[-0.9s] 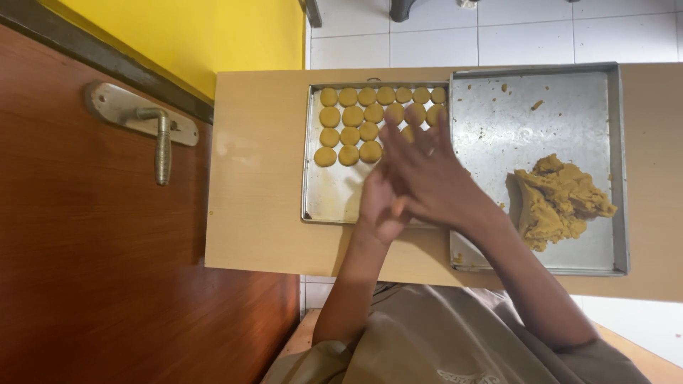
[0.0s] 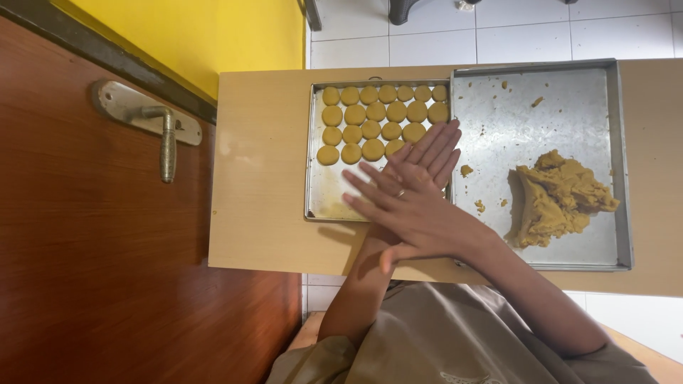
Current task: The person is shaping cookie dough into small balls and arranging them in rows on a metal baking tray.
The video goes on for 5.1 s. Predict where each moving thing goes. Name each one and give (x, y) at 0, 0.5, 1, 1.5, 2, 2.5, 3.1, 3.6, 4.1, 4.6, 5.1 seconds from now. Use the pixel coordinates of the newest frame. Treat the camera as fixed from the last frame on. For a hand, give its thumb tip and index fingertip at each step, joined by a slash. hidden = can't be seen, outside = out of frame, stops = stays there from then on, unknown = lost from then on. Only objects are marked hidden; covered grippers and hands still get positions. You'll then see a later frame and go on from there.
small yellow dough ball: hidden hidden hidden hidden hidden hidden (414, 183) (410, 177) (410, 187) (397, 184) (400, 181)
left hand: (404, 167)/(426, 136) (394, 148)/(422, 135) (389, 173)/(436, 134) (392, 141)/(429, 118) (380, 144)/(415, 119) (394, 143)/(441, 125) (406, 141)/(452, 132) (399, 144)/(434, 131) (399, 145)/(440, 130) (396, 136)/(432, 121) (398, 135)/(436, 121)
right hand: (380, 277)/(344, 185) (377, 263)/(349, 168) (376, 193)/(377, 125) (372, 258)/(346, 161) (409, 267)/(385, 188) (416, 263)/(391, 181) (418, 257)/(390, 188) (427, 237)/(401, 167) (430, 257)/(396, 189) (416, 236)/(390, 172) (429, 237)/(399, 175)

